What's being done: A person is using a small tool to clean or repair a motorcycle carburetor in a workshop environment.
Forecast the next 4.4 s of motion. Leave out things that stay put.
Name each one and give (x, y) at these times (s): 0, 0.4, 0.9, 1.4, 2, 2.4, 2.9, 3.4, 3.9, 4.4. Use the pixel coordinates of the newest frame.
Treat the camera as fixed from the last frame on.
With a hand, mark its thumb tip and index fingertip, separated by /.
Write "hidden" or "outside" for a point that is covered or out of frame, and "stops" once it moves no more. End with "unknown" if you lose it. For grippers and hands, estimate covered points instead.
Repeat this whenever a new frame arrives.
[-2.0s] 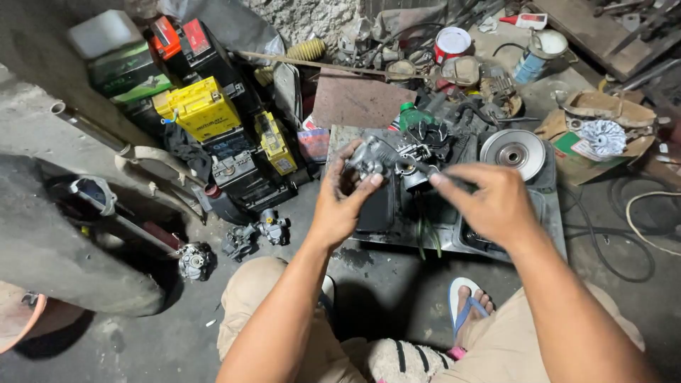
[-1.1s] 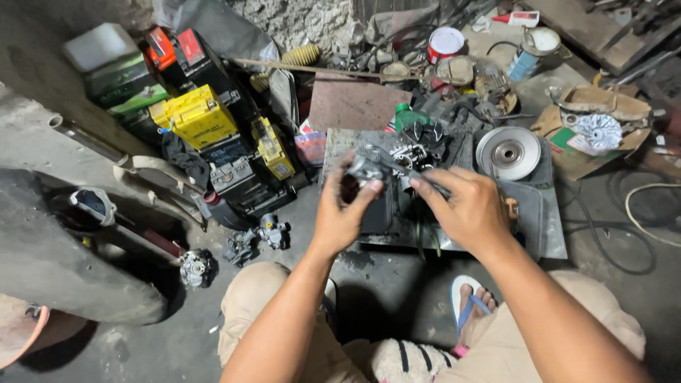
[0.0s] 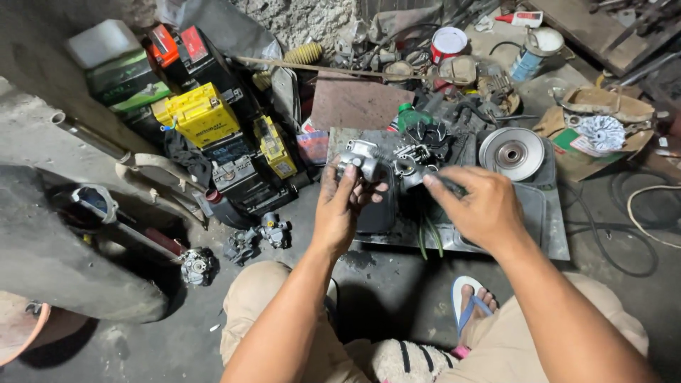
left hand: (350, 168)/(348, 157) (355, 171)/(341, 150) (371, 175)/(353, 152) (367, 171)/(350, 150) (351, 163)/(347, 148) (349, 165)/(345, 150) (366, 175)/(344, 144) (382, 185)/(361, 153) (379, 183)/(357, 160) (379, 186)/(359, 150)
right hand: (429, 180)/(434, 179) (428, 177)/(434, 177) (421, 184)/(428, 182) (426, 179)/(431, 179) (423, 186)/(430, 187) (422, 189)/(429, 190) (425, 187)/(434, 187) (429, 193)/(437, 189) (427, 194)/(435, 188) (434, 185)/(444, 181)

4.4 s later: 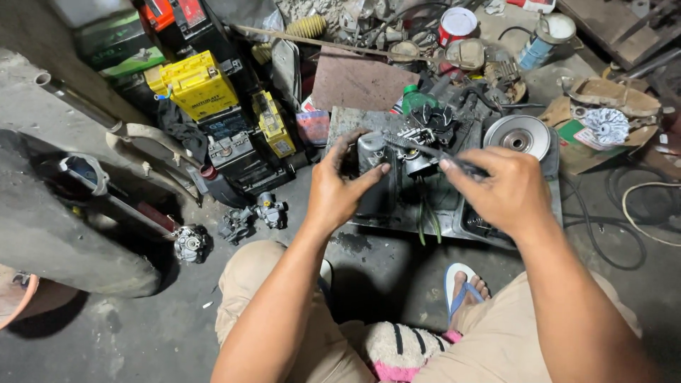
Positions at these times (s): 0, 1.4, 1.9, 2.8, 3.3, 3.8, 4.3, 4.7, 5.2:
dark toothbrush: (434, 153) (426, 163) (425, 164) (416, 165) (423, 156) (416, 159) (414, 159) (431, 151) (408, 188)
left hand: (388, 168)/(368, 128) (388, 167)/(364, 134) (390, 175)/(368, 138) (390, 172)/(363, 145) (393, 171)/(364, 141) (388, 165)/(361, 142) (391, 165)/(361, 152) (388, 167)/(358, 152) (385, 161)/(363, 127)
right hand: (444, 168)/(454, 165) (434, 180)/(447, 174) (430, 177)/(441, 172) (423, 183)/(435, 179) (431, 171)/(441, 170) (427, 169)/(433, 174) (424, 172)/(431, 174) (435, 162)/(442, 165) (416, 199)/(415, 185)

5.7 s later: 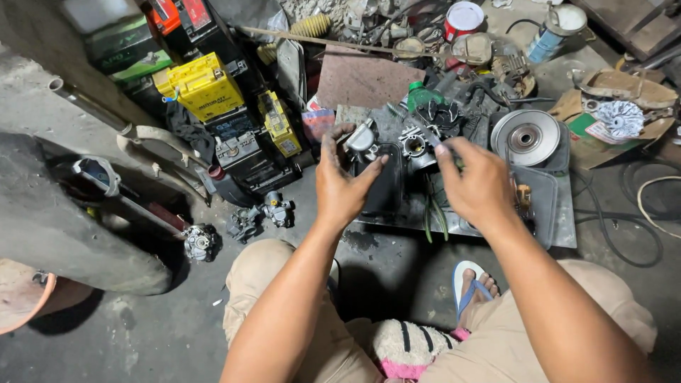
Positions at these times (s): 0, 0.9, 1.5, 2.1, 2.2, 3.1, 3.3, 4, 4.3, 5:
silver carburetor float bowl: (362, 139) (372, 145) (371, 146) (371, 147) (371, 146) (377, 143) (380, 143) (376, 147) (377, 147) (372, 150)
dark toothbrush: (427, 135) (413, 166) (434, 153) (432, 156) (431, 154) (431, 149) (434, 147) (429, 152) (430, 149) (412, 166)
left hand: (383, 156)/(349, 125) (390, 168)/(368, 128) (391, 164)/(368, 130) (395, 164)/(368, 131) (396, 163)/(368, 130) (396, 161)/(365, 134) (395, 162)/(364, 138) (398, 164)/(367, 142) (390, 161)/(359, 131) (395, 164)/(354, 145)
right hand: (442, 151)/(440, 148) (427, 175)/(433, 171) (438, 165)/(445, 164) (439, 169)/(446, 166) (438, 168)/(447, 166) (439, 165)/(449, 161) (442, 163)/(451, 159) (440, 164)/(447, 162) (438, 162)/(449, 159) (422, 178)/(429, 175)

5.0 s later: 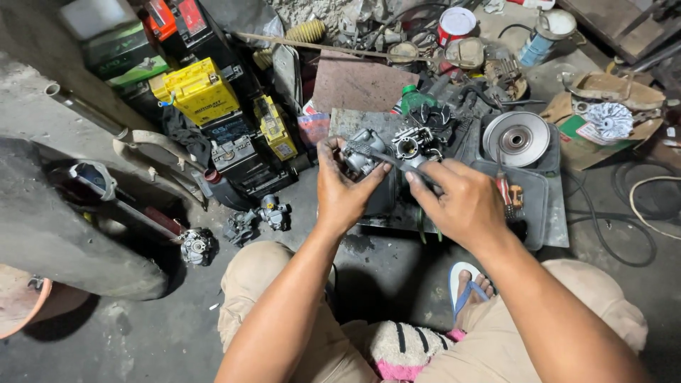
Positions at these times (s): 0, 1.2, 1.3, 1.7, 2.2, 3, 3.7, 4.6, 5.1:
dark toothbrush: (402, 166) (416, 159) (412, 165) (417, 155) (419, 151) (418, 157) (406, 165) (410, 158) (419, 156)
left hand: (386, 164)/(345, 146) (384, 159)/(342, 141) (382, 161)/(339, 144) (384, 162)/(338, 148) (388, 164)/(352, 140) (390, 168)/(353, 145) (389, 167)/(345, 155) (378, 158)/(349, 142) (366, 152)/(344, 140)
right hand: (412, 177)/(419, 174) (424, 173)/(436, 170) (421, 176)/(433, 174) (425, 169)/(433, 165) (429, 167)/(439, 166) (426, 172)/(433, 168) (417, 177)/(421, 177) (426, 170)/(431, 169) (437, 170)/(441, 167)

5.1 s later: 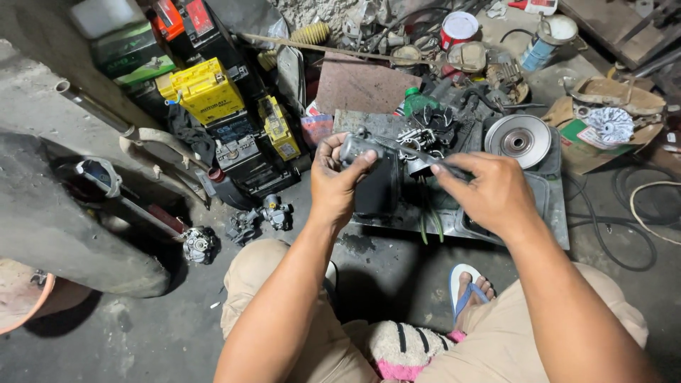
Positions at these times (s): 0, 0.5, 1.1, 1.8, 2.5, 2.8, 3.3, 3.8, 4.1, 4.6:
silver carburetor float bowl: (361, 150) (370, 154) (359, 146) (374, 150) (350, 137) (353, 137) (355, 141) (359, 143) (354, 143) (360, 145)
dark toothbrush: (422, 156) (430, 149) (429, 152) (427, 160) (415, 157) (416, 168) (401, 188) (402, 155) stops
left hand: (370, 152)/(348, 140) (373, 156)/(359, 143) (353, 145)/(349, 127) (386, 166)/(370, 127) (357, 145)/(340, 127) (360, 143)/(343, 122) (345, 139)/(347, 126) (356, 142)/(350, 126) (352, 140)/(342, 127) (350, 139)/(347, 127)
right hand: (439, 170)/(443, 167) (437, 160)/(440, 157) (446, 165)/(448, 164) (430, 170)/(437, 169) (429, 173)/(434, 174) (427, 183)/(431, 180) (415, 200)/(419, 197) (413, 166)/(420, 173) (411, 172)/(417, 175) (409, 172)/(416, 174)

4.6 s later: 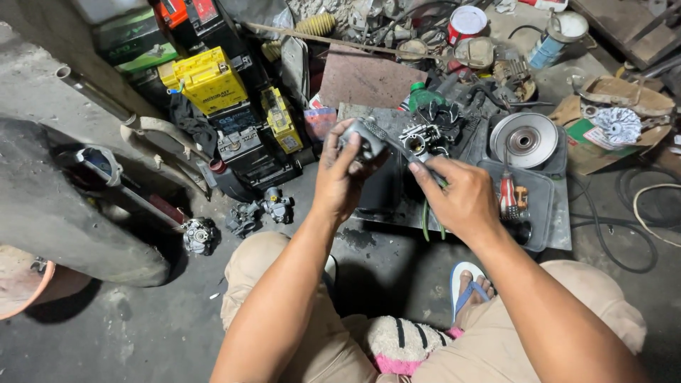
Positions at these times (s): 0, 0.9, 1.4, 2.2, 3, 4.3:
silver carburetor float bowl: (365, 139) (362, 133) (365, 135) (378, 156) (389, 168) (374, 154)
dark toothbrush: (405, 153) (404, 162) (410, 153) (430, 164) (436, 169) (442, 161)
left hand: (355, 133)/(352, 121) (341, 128)/(349, 116) (351, 135)/(353, 119) (390, 175)/(380, 129) (399, 189)/(394, 147) (394, 175)/(375, 132)
right hand: (415, 168)/(422, 171) (414, 175)/(419, 182) (423, 170)/(427, 178) (450, 174)/(442, 175) (449, 177)/(458, 169) (453, 172)/(463, 164)

